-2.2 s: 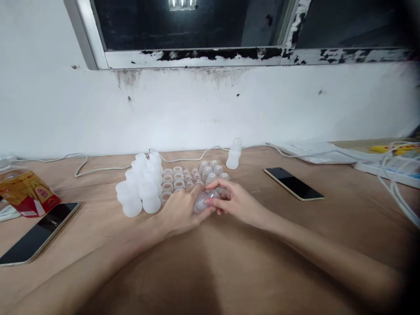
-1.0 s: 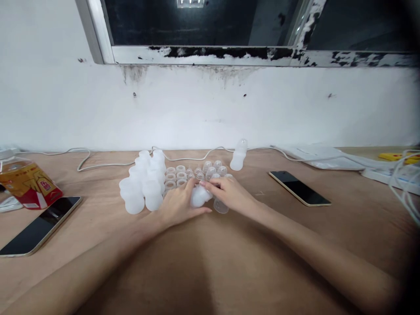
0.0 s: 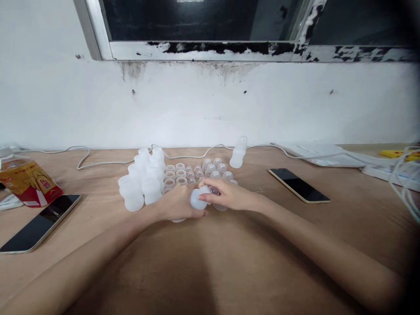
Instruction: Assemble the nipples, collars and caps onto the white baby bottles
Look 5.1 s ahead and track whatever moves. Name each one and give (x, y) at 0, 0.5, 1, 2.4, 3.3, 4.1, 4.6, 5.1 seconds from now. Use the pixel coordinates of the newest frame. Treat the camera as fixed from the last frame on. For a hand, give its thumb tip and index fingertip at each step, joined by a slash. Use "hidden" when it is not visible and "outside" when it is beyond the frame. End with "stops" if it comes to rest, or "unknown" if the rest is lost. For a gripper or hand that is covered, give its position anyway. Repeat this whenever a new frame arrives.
white baby bottle: (189, 205) (190, 207) (188, 204) (124, 205) stops
translucent screw collar: (207, 193) (206, 192) (202, 193) (194, 212) (188, 209) (188, 203) stops
clear silicone nipple: (214, 191) (211, 190) (209, 188) (196, 209) (198, 202) stops
left hand: (208, 213)/(203, 202) (210, 214)/(205, 208) (208, 212)/(203, 198) (131, 210)/(120, 193) (189, 213)/(192, 203) (190, 211)/(187, 202) (174, 202)/(183, 179) (152, 197)/(165, 176)
right hand: (200, 197)/(202, 196) (208, 187)/(200, 186) (209, 195)/(199, 186) (194, 212)/(194, 209) (196, 202)/(196, 198) (201, 201)/(197, 191) (200, 203)/(198, 187) (207, 182)/(206, 167)

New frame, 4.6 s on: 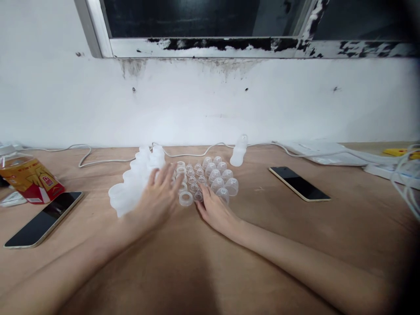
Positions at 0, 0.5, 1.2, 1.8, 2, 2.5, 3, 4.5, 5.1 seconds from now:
white baby bottle: (238, 157) (238, 157) (236, 149) (165, 213) (169, 214) (194, 209) (185, 212) (172, 249) (191, 230)
clear dome cap: (243, 139) (243, 139) (265, 127) (251, 200) (243, 198) (238, 197) stops
translucent screw collar: (241, 146) (241, 146) (256, 133) (176, 207) (181, 209) (201, 204) (204, 200) (206, 234) (205, 226)
clear silicone nipple: hidden hidden (264, 128) (182, 204) (189, 204) hidden hidden hidden (215, 224)
left hand: (174, 199)/(182, 177) (152, 194)/(164, 174) (179, 188)/(179, 164) (184, 217)/(178, 207) (186, 221)/(182, 206) (198, 216)/(201, 184) (208, 219)/(202, 183) (206, 257)/(198, 258) (206, 246)/(196, 221)
right hand: (200, 200)/(197, 185) (207, 179)/(206, 165) (239, 136)/(250, 131) (247, 206)/(250, 189) (237, 209)/(241, 193) (197, 200)/(208, 213) (203, 189)/(201, 191) (223, 224)/(200, 227) (220, 228)/(198, 221)

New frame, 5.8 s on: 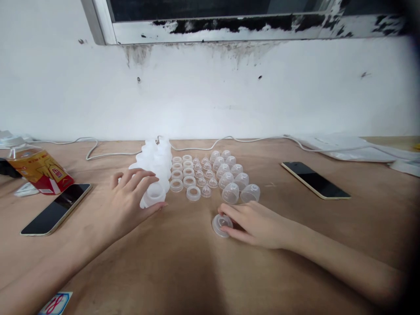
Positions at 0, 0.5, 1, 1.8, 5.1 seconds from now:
translucent screw collar: (222, 225) (207, 219) (194, 208) (177, 192) (173, 197)
clear silicone nipple: (224, 221) (209, 216) (205, 207) hidden (212, 192)
left hand: (162, 199)/(158, 182) (182, 215)/(184, 191) unknown
right hand: (225, 227)/(226, 221) (207, 219)/(210, 215) (212, 209)/(210, 208) (215, 192)/(218, 187) (221, 171)/(215, 158)

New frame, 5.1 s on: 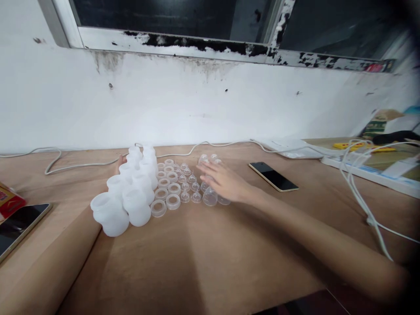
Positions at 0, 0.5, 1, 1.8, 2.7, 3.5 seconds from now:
clear dome cap: (210, 197) (222, 197) (220, 194) stops
right hand: (202, 178)/(196, 166) (219, 193)/(214, 181) (210, 178)/(203, 163) (191, 162)/(188, 163) (192, 165)/(190, 167) (196, 167)/(194, 166)

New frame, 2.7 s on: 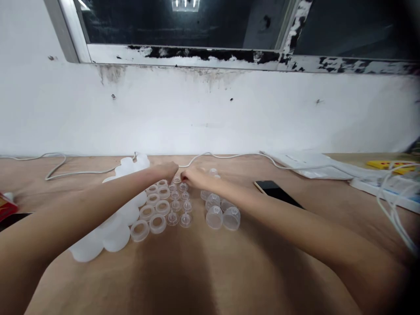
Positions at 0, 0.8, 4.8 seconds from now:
left hand: (172, 190)/(174, 182) (169, 185)/(176, 181) (158, 266)/(166, 226)

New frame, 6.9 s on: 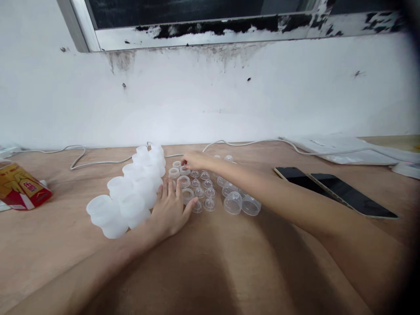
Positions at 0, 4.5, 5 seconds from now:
right hand: (186, 168)/(182, 167) (200, 166)/(196, 165) (201, 188)/(202, 184)

